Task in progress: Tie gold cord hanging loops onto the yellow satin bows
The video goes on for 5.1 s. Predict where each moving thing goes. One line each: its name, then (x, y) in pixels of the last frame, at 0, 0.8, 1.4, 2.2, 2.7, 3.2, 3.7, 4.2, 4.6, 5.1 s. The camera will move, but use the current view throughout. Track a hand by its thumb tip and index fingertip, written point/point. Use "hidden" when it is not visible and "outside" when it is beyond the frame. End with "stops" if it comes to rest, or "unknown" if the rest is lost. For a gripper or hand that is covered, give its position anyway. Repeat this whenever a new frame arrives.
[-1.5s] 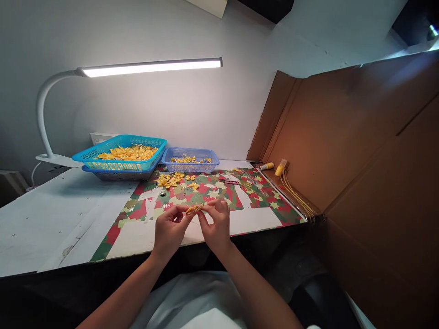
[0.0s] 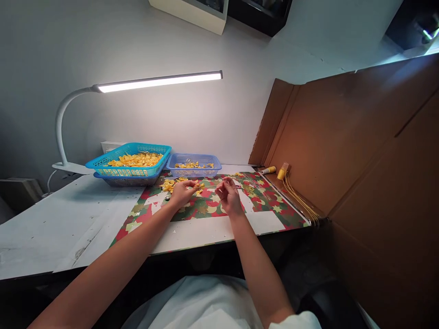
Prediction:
yellow satin bow: (196, 185) (197, 184) (197, 184) (197, 184) (197, 188) (198, 190) (200, 192) (195, 188) (205, 196) (207, 194)
thin gold cord loop: (211, 186) (208, 189) (205, 187) (208, 188) (215, 181) (214, 181) (217, 184) (210, 188) (208, 195) (210, 197)
left hand: (199, 184)/(198, 185) (198, 181)/(199, 183) (197, 181)/(198, 182) (197, 182)/(197, 183) (197, 186)/(196, 187) (199, 188)/(199, 190) (200, 190)/(200, 193) (201, 188)/(202, 189) (204, 191)/(204, 193) (205, 194)/(204, 195)
right hand: (222, 180)/(223, 181) (211, 185)/(212, 189) (208, 188)/(208, 191) (215, 184)/(215, 189) (231, 167)/(230, 169) (224, 169)/(221, 174) (233, 170)/(231, 176) (219, 185)/(217, 184) (208, 194)/(207, 195) (208, 199)/(208, 202)

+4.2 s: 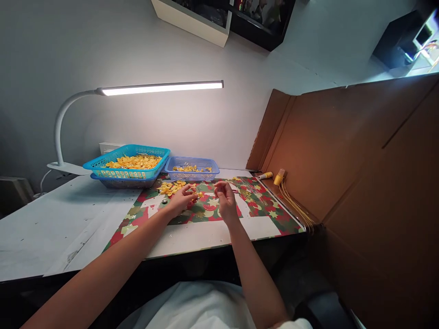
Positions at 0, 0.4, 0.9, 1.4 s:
yellow satin bow: (193, 192) (202, 199) stops
thin gold cord loop: (208, 192) (205, 199) stops
right hand: (217, 189)/(214, 188) (206, 198)/(204, 199) (205, 203)/(205, 206) (205, 205)/(204, 208)

